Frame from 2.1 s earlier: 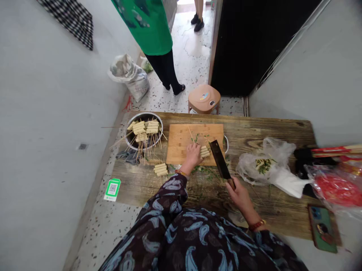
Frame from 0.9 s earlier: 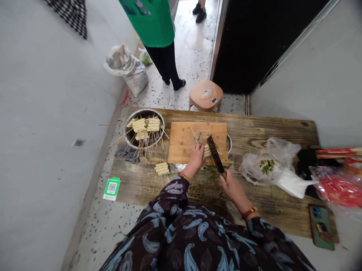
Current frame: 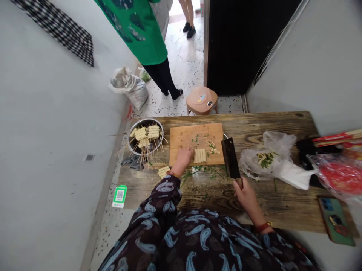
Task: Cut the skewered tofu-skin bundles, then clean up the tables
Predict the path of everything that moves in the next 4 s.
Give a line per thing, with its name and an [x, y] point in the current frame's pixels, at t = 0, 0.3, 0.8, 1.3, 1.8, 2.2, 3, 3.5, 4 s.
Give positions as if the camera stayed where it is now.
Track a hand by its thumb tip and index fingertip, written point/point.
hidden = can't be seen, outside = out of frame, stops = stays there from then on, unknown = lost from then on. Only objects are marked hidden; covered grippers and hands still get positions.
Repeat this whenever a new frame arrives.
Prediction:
cleaver with wooden handle: [231, 160] [226, 159] [213, 157] [210, 155] [209, 155] [208, 154] [222, 148] [226, 168] [219, 169]
skewered tofu-skin bundle: [200, 155] [197, 154] [201, 153] [202, 152] [202, 152] [201, 152] [198, 152] [197, 155] [178, 148]
left hand: [192, 155]/[194, 156] [194, 161]/[195, 164] [202, 158]/[197, 148] [203, 156]/[200, 148] [202, 156]/[200, 148] [200, 156]/[200, 148] [193, 159]/[192, 154] [207, 173]/[206, 174] [180, 176]/[183, 175]
right hand: [234, 182]/[235, 178] [230, 180]/[231, 177] [217, 178]/[218, 175] [213, 176]/[215, 171] [213, 175]/[214, 171] [211, 174]/[212, 171] [223, 170]/[225, 169] [228, 190]/[231, 193] [222, 191]/[227, 194]

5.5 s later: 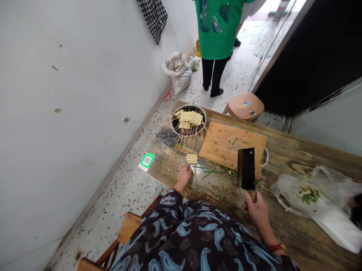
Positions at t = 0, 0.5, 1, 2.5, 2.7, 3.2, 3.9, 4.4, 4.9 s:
cleaver with wooden handle: [247, 171] [251, 172] [263, 174] [256, 160] [254, 159] [251, 159] [249, 158] [253, 153] [270, 168]
skewered tofu-skin bundle: [192, 159] [193, 157] [233, 158] [236, 154] [236, 153] [236, 154] [235, 154] [234, 154] [227, 154]
left hand: [191, 171]/[190, 172] [194, 166]/[194, 168] [223, 158]/[224, 161] [236, 156]/[241, 147] [235, 155]/[240, 148] [235, 154]/[240, 148] [234, 154]/[240, 148] [234, 154]/[237, 149] [224, 148]/[224, 148]
right hand: [246, 194]/[248, 195] [250, 195]/[250, 197] [261, 196]/[259, 196] [260, 181]/[257, 179] [257, 179]/[255, 177] [252, 178]/[251, 176] [249, 177]/[249, 175] [251, 170]/[251, 172] [264, 188]/[263, 189]

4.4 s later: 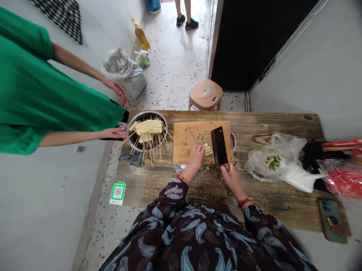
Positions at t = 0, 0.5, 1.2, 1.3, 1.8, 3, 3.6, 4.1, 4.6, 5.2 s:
cleaver with wooden handle: [220, 148] [233, 156] [218, 153] [217, 152] [216, 152] [223, 142] [238, 165] [236, 165] [233, 165] [225, 191]
skewered tofu-skin bundle: [207, 150] [204, 153] [205, 151] [205, 150] [204, 149] [203, 151] [203, 155] [130, 159] [136, 144] hidden
left hand: [204, 155]/[206, 148] [193, 152]/[194, 151] [201, 155]/[200, 148] [203, 156]/[202, 146] [202, 156]/[204, 147] [199, 157]/[199, 148] [213, 169]/[213, 172] [151, 163]/[155, 161] unknown
right hand: [222, 167]/[223, 167] [237, 180]/[237, 180] [225, 177]/[225, 172] [223, 175]/[223, 170] [219, 173]/[220, 169] [224, 164]/[225, 164] [247, 196]/[246, 198] unknown

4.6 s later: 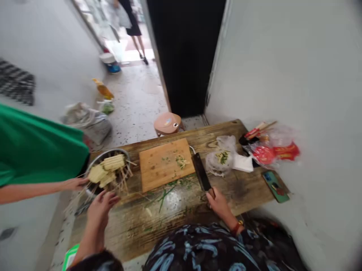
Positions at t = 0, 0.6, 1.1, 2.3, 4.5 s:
cleaver with wooden handle: [202, 175] [204, 204] [198, 208] stops
pile of tofu-skin and herb trimmings: [180, 161] [180, 161] [180, 161] [181, 162] [228, 153]
right hand: [208, 194]/[208, 193] [219, 218]/[216, 209] [213, 219]/[209, 210] [184, 161]/[185, 162] [248, 149]/[243, 148]

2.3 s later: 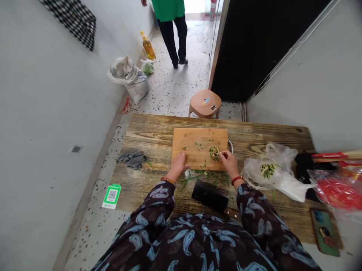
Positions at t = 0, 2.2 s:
pile of tofu-skin and herb trimmings: [214, 153] [283, 167]
left hand: [189, 167]/[186, 158] [265, 174]/[262, 178]
right hand: [220, 154]/[220, 154] [322, 177]/[310, 170]

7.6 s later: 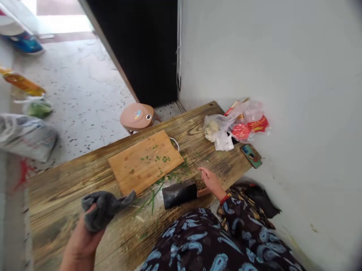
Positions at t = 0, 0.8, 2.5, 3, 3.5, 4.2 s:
gray cleaning cloth: [104, 208] [186, 181] [183, 177] hidden hidden hidden
clear plastic bag of scraps: [216, 127] [216, 127] [216, 127] [216, 127] [216, 127] [219, 138]
thin red stick: hidden hidden hidden [317, 139] outside [316, 100]
left hand: [104, 199]/[105, 199] [185, 178]/[183, 174] [183, 176]/[182, 173] unknown
right hand: [203, 171]/[199, 170] [238, 154]/[235, 156] [284, 115]/[275, 114] [308, 145]/[291, 143] [361, 197]/[329, 185] [320, 99]/[304, 102]

